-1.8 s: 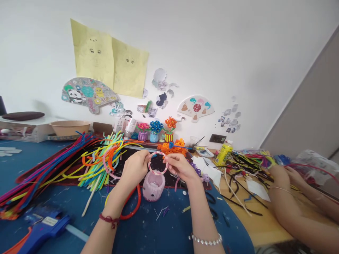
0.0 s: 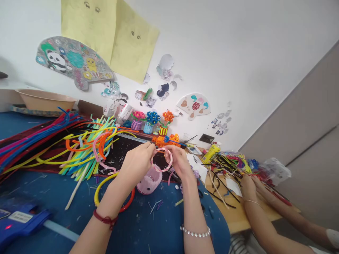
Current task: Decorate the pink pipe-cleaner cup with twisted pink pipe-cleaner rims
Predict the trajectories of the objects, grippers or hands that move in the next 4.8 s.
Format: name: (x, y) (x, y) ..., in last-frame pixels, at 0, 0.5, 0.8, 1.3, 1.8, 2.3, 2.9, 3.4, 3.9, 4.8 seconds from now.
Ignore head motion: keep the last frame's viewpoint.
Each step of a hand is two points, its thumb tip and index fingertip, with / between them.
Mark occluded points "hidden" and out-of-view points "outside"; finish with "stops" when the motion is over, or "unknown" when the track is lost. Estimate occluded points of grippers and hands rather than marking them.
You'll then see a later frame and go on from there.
twisted pink pipe-cleaner ring: (162, 159) (166, 155) (166, 152) (161, 145) (162, 148) (158, 148) (159, 148) (165, 166) (169, 155) (161, 157)
left hand: (153, 152)/(152, 159) (158, 148)/(153, 158) (157, 146)/(153, 156) (151, 142)/(150, 150) (153, 144)/(150, 153) (150, 145)/(149, 152) (150, 144)/(148, 152) (158, 155)/(154, 163) (164, 150)/(160, 153) (159, 149)/(158, 148)
right hand: (172, 147)/(164, 150) (169, 147)/(165, 152) (167, 155)/(162, 153) (174, 151)/(172, 154) (173, 146)/(174, 142) (159, 156)/(160, 156) (206, 147)/(200, 158) (168, 151)/(164, 155) (175, 144)/(173, 146) (165, 149)/(167, 141)

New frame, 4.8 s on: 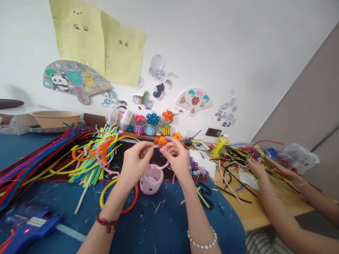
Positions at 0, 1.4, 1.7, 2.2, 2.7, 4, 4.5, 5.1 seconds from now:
twisted pink pipe-cleaner ring: (158, 157) (158, 158) (158, 158) (158, 160) (167, 149) (158, 161) (158, 160) (157, 158)
right hand: (162, 149)/(164, 141) (162, 151)/(159, 150) (161, 151)/(159, 151) (162, 152)/(159, 154) (177, 144)/(174, 145) (164, 151)/(162, 155) (164, 152)/(160, 155) (164, 151)/(162, 153)

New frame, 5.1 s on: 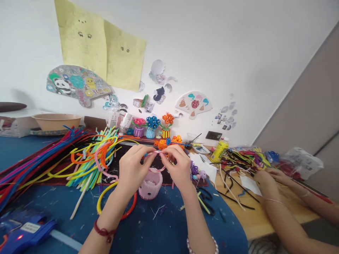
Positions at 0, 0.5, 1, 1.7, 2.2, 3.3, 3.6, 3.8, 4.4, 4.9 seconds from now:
twisted pink pipe-cleaner ring: (156, 162) (156, 162) (155, 165) (154, 162) (154, 164) (157, 155) (160, 153) (159, 153) (160, 155) (162, 158)
left hand: (155, 153)/(155, 153) (156, 154)/(156, 156) (156, 154)/(156, 157) (155, 152)/(156, 153) (156, 153)/(156, 154) (148, 147)/(150, 147) (151, 148)/(151, 151) (155, 152)/(153, 156) (156, 152)/(154, 159) (153, 148)/(155, 157)
right hand: (164, 155)/(161, 156) (162, 155)/(159, 155) (162, 156)/(158, 159) (161, 156)/(161, 150) (161, 155)/(161, 147) (168, 151)/(165, 154) (170, 150)/(169, 155) (168, 151)/(169, 156) (170, 155)/(172, 159) (176, 161)/(174, 164)

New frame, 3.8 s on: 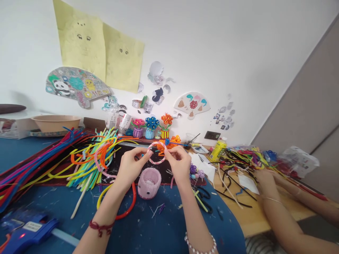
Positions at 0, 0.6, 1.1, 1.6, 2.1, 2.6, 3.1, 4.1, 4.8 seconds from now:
twisted pink pipe-cleaner ring: (157, 153) (159, 155) (160, 158) (154, 171) (150, 161) (153, 161) (154, 163) (162, 157) (158, 156)
blue hot glue gun: (30, 231) (30, 231) (30, 231) (30, 231) (30, 231) (30, 231) (30, 231) (30, 231) (29, 247)
left hand: (153, 152)/(151, 156) (154, 152)/(153, 159) (151, 148)/(153, 157) (159, 160)/(159, 163) (156, 153)/(155, 159) (156, 152)/(155, 157) (157, 153)/(155, 157) (111, 196)/(107, 192) outside
right hand: (166, 151)/(167, 156) (168, 155)/(170, 159) (174, 160)/(172, 164) (164, 164)/(163, 169) (162, 161)/(159, 157) (163, 158)/(161, 151) (164, 158)/(161, 151) (172, 152)/(170, 147) (165, 160)/(166, 154)

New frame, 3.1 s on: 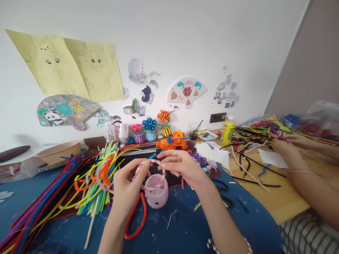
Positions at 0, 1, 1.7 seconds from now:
twisted pink pipe-cleaner ring: (150, 174) (159, 165) (154, 165)
left hand: (150, 163)/(151, 167) (116, 219)/(115, 214) outside
right hand: (160, 166)/(157, 158) (168, 157)/(165, 150) (162, 168)/(163, 160)

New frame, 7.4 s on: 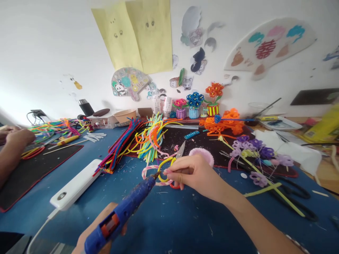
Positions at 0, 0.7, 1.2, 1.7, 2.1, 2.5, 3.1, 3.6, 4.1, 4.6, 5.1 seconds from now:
twisted pink pipe-cleaner ring: (157, 174) (172, 150) (186, 142) (187, 144) (188, 148) (188, 148) (188, 149) (188, 149) (189, 149) stops
blue hot glue gun: hidden (137, 179) (139, 175) (142, 168) stops
right hand: (165, 178)/(164, 180) (186, 140)/(184, 147) (196, 135)/(192, 137) (198, 139)/(196, 139) (199, 140)/(194, 140) (198, 141)/(194, 141) (197, 141)/(194, 141) (198, 141)/(194, 142) (197, 142)/(193, 141) (197, 143)/(190, 143) (197, 143)/(190, 144)

